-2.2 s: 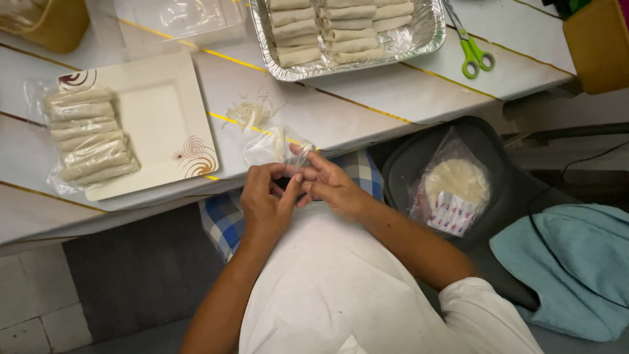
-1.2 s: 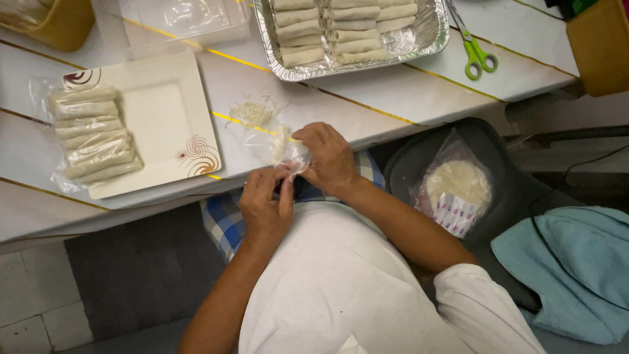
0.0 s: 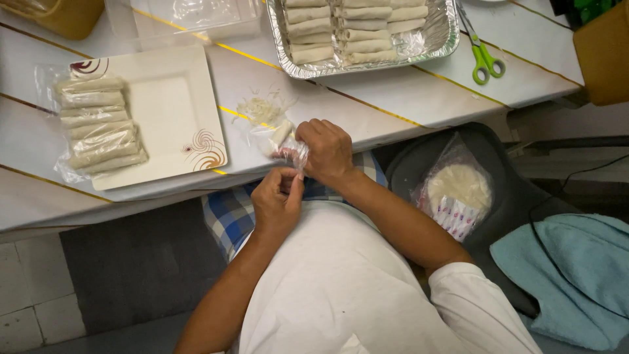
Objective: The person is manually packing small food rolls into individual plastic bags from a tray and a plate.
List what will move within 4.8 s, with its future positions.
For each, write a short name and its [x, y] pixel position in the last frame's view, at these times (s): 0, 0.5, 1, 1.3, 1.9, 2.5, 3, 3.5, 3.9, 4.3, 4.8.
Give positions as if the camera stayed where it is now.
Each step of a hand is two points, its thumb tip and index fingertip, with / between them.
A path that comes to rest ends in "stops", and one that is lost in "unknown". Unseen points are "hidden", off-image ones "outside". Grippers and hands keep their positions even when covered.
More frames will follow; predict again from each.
left hand: [300, 175]/[297, 176] [295, 171]/[293, 172] [288, 164]/[288, 164] [284, 162]/[282, 163] [284, 161]/[282, 161] [285, 163]/[285, 163] [287, 163]/[286, 162] stops
right hand: [278, 149]/[299, 140] [305, 151]/[305, 133] [323, 43]/[317, 27] [320, 30]/[322, 27] [317, 32]/[323, 22] [315, 39]/[320, 33] outside [344, 7]/outside [327, 4]/[327, 6] [316, 18]/[327, 12] [306, 12]/[310, 7]

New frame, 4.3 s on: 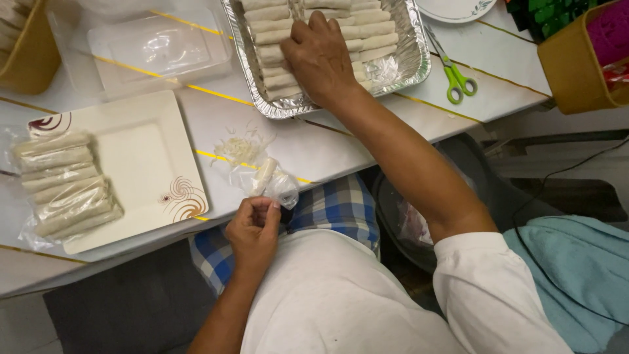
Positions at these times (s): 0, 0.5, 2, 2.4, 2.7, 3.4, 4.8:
small spring roll: hidden [266, 53] [291, 187] [287, 186] [285, 190] [281, 187] [275, 183]
left hand: [273, 205]/[272, 205] [273, 204]/[271, 205] [286, 208]/[284, 209] [286, 206]/[284, 206] [277, 206]/[275, 207] [289, 209]/[277, 204] [282, 203]/[272, 201]
right hand: [287, 57]/[297, 52] [275, 60]/[279, 56] [302, 192]/[302, 189] [298, 197]/[298, 190] [294, 209]/[293, 186] [294, 203]/[288, 180] [289, 210]/[281, 190]

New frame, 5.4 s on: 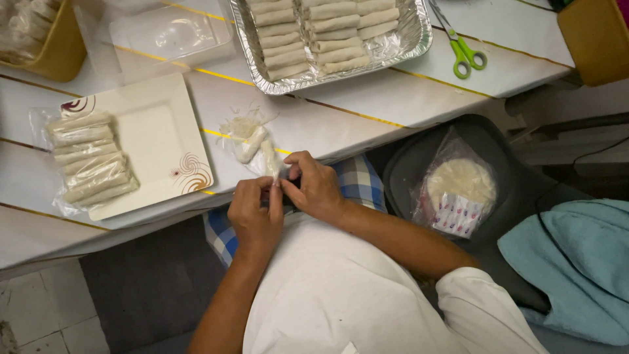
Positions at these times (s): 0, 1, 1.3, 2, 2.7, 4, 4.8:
clear plastic bag: [255, 150] [261, 154] [264, 154] [283, 147] [280, 160] [269, 163] [262, 161]
small spring roll: [252, 144] [250, 137] [253, 133] [267, 136] [263, 154] [259, 162] [248, 159]
small spring roll: [269, 156] [263, 150] [269, 146] [285, 143] [282, 158] [272, 163] [263, 159]
left hand: [276, 181]/[273, 183] [301, 198]/[290, 195] [245, 148]/[230, 135] [257, 126]/[251, 122] [247, 140]/[238, 151] [236, 151]/[230, 135] [311, 192]/[286, 183]
right hand: [282, 180]/[288, 163] [265, 161]/[266, 130] [273, 166]/[277, 138] [307, 144]/[305, 145] [297, 167]/[313, 162] [291, 158]/[311, 164] [283, 164]/[295, 158]

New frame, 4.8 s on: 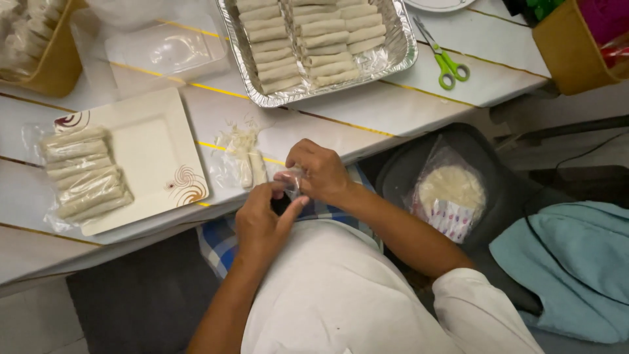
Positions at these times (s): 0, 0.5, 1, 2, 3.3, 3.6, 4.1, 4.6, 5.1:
clear plastic bag: [258, 170] [253, 168] [246, 164] [244, 165] [260, 166] stops
small spring roll: [258, 168] [253, 164] [248, 161] [247, 160] [263, 164] stops
small spring roll: hidden hidden hidden [250, 35] [319, 143] [321, 142] [318, 154] [324, 192] [312, 197]
left hand: [306, 200]/[281, 191] [282, 186]/[281, 185] [279, 185]/[278, 181] [276, 184]/[277, 186] [291, 186]/[288, 187] [289, 187]/[285, 187] [290, 185]/[284, 183] [290, 183]/[286, 182] [286, 184]/[285, 175]
right hand: [278, 172]/[290, 167] [303, 96]/[296, 79] [276, 31]/[266, 31] [255, 40]/[251, 30] [313, 151]/[315, 132] [313, 152]/[316, 128] [320, 157]/[318, 130] [327, 186]/[317, 162] [311, 197]/[307, 168]

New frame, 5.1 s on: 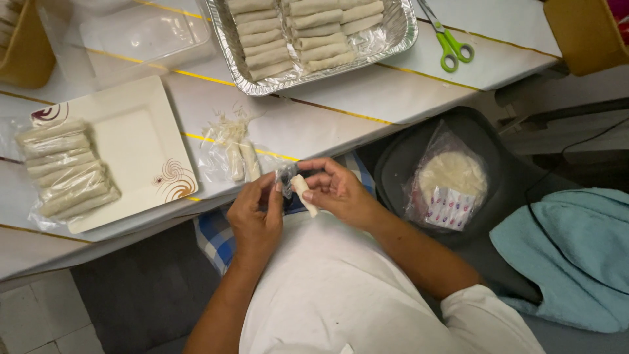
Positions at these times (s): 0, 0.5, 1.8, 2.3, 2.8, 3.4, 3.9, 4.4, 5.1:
clear plastic bag: [247, 165] [246, 166] [248, 166] [248, 168] [252, 170] [265, 173] [278, 192] [267, 187] [271, 189]
small spring roll: [235, 161] [235, 162] [235, 163] [233, 163] [232, 162] [243, 185] [254, 208] [237, 210] [228, 209]
small spring roll: [251, 161] [249, 162] [250, 163] [248, 163] [248, 163] [254, 182] [261, 201] [248, 198] [240, 202]
small spring roll: [305, 195] [291, 186] [276, 168] [267, 170] [268, 170] [273, 187] [278, 204] [269, 182] [259, 195]
left hand: [276, 183]/[275, 174] [278, 188]/[276, 176] [282, 190]/[278, 184] [293, 203]/[293, 200] [301, 213]/[297, 206] [259, 197]/[264, 187] [249, 199]/[262, 169] [241, 201]/[246, 177] [236, 202]/[245, 176]
right hand: [304, 196]/[300, 165] [287, 187]/[286, 152] [287, 183]/[292, 157] [280, 186]/[278, 153] [278, 176]/[279, 155] [251, 155]/[252, 144] [253, 172]/[263, 157] [280, 142]/[294, 126] [293, 153]/[307, 142]

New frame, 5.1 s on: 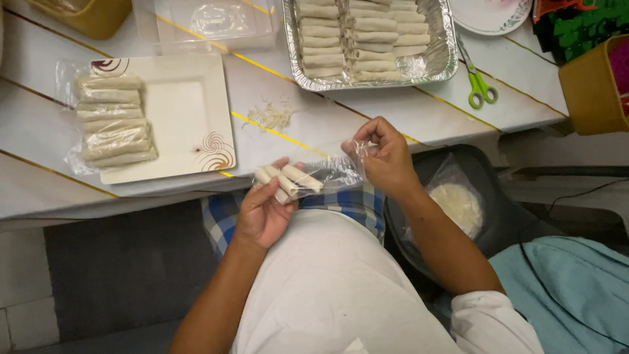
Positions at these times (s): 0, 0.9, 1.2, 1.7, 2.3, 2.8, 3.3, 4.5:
clear plastic bag: [314, 175] [321, 199] [322, 200] [323, 205] [315, 193] [312, 187] [314, 187] [308, 190]
small spring roll: [271, 186] [281, 194] [282, 197] [283, 196] [274, 192] [285, 193] [291, 190] [278, 189]
small spring roll: [283, 181] [294, 195] [294, 197] [296, 198] [288, 192] [298, 189] [302, 188] [289, 187]
small spring roll: [303, 178] [308, 200] [309, 202] [311, 204] [303, 194] [311, 187] [313, 184] [301, 186]
left hand: [278, 180]/[289, 159] [290, 186]/[293, 168] [291, 189]/[293, 171] [295, 191]/[297, 172] [285, 184]/[285, 166] [284, 178]/[296, 166] [290, 175]/[308, 170] [312, 203]/[297, 177]
right hand: [345, 145]/[358, 138] [354, 199]/[375, 200] [362, 201]/[382, 201] [370, 205]/[382, 209] [341, 224]/[347, 198] [323, 201]/[329, 194] [317, 204]/[327, 199] [321, 205]/[325, 202]

